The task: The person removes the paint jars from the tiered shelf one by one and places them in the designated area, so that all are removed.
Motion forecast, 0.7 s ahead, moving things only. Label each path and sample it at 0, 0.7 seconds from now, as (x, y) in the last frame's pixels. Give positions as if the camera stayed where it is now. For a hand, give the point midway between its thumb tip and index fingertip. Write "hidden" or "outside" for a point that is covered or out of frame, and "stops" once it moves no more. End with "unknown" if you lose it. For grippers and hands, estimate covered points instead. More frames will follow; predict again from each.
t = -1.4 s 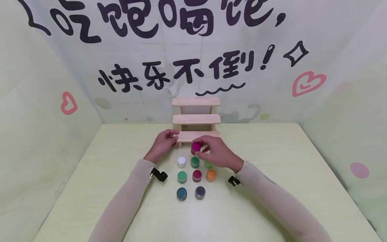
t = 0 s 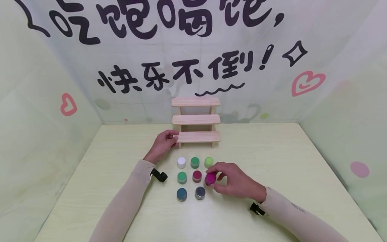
magenta paint jar: (210, 179) (215, 192)
right hand: (210, 182) (215, 195)

